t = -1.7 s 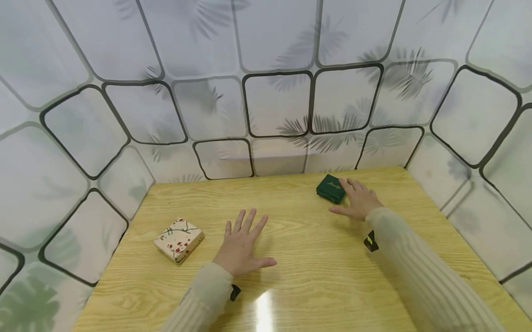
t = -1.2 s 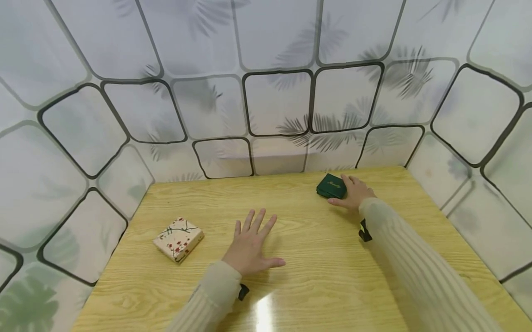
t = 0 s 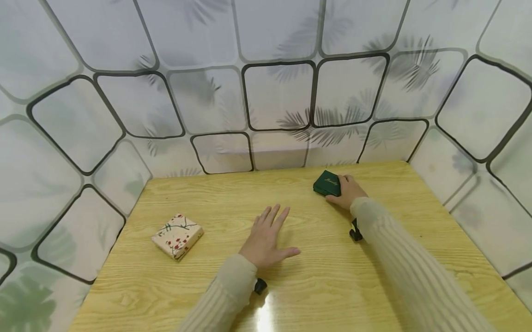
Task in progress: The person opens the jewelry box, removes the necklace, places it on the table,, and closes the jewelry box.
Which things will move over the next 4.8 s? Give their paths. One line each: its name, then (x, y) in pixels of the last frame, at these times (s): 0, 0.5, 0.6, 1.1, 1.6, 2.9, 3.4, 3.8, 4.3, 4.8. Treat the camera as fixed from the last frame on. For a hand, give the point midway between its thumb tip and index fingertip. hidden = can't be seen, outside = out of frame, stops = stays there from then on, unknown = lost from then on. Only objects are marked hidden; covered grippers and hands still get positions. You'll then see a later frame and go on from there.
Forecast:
green jewelry box lid with gold lettering: (328, 182) (315, 189) (314, 191) (299, 205) (293, 219) (292, 215) (289, 215) (287, 218) (287, 219) (287, 224)
green jewelry box base with black insert: (327, 190) (314, 198) (312, 200) (297, 215) (292, 230) (292, 227) (288, 228) (287, 230) (285, 232) hidden
left hand: (293, 228) (288, 215) (287, 214) (281, 212) (279, 210) (278, 213) (277, 218) (278, 220) (281, 223) (284, 228)
right hand: (332, 186) (319, 193) (316, 195) (302, 208) (297, 222) (297, 218) (293, 217) (291, 220) (287, 221) (280, 225)

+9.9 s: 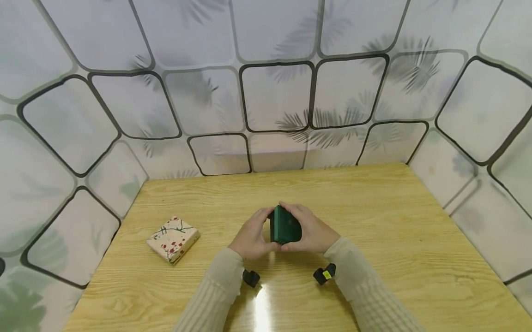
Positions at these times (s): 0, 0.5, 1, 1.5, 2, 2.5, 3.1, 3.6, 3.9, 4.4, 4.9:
green jewelry box lid with gold lettering: (285, 224) (287, 221) (287, 223) (287, 223) (290, 217) (301, 205) (307, 200) (307, 198) (309, 197) (328, 190) (348, 188)
left hand: (282, 225) (281, 223) (280, 225) (281, 225) (278, 230) (277, 231) (274, 234) stops
right hand: (281, 224) (286, 223) (284, 225) (285, 225) (289, 218) (301, 206) (307, 202) (308, 200) (310, 199) (329, 191) (351, 190)

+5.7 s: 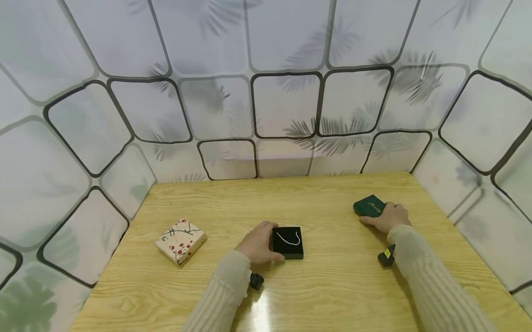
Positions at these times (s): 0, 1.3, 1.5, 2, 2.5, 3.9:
right hand: (374, 212) (350, 201) (334, 204) (307, 212) (288, 222) (283, 239)

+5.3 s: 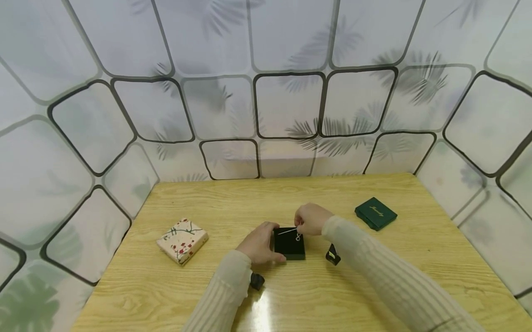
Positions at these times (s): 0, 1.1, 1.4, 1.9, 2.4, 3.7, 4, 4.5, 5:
thin silver necklace: (293, 231) (302, 228) (302, 227) (307, 223) (312, 222) (303, 221) (295, 216) (291, 229) (288, 228)
right hand: (298, 228) (318, 223) (319, 222) (328, 219) (334, 215) (308, 205) (299, 199) (283, 212) (285, 230)

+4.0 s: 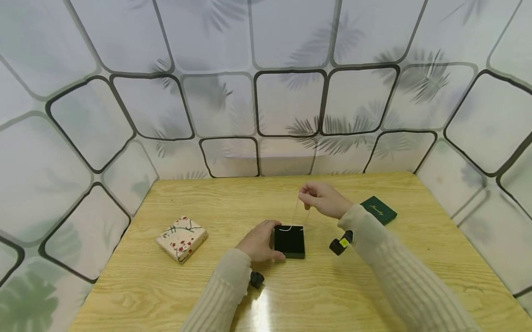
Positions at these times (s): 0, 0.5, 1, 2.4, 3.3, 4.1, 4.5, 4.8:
thin silver necklace: (295, 215) (291, 228) (288, 227) (281, 228) (291, 229) (297, 231) (299, 228) (301, 228)
right hand: (299, 198) (283, 211) (285, 229) (282, 225) (279, 221) (286, 216) (289, 215) (294, 211)

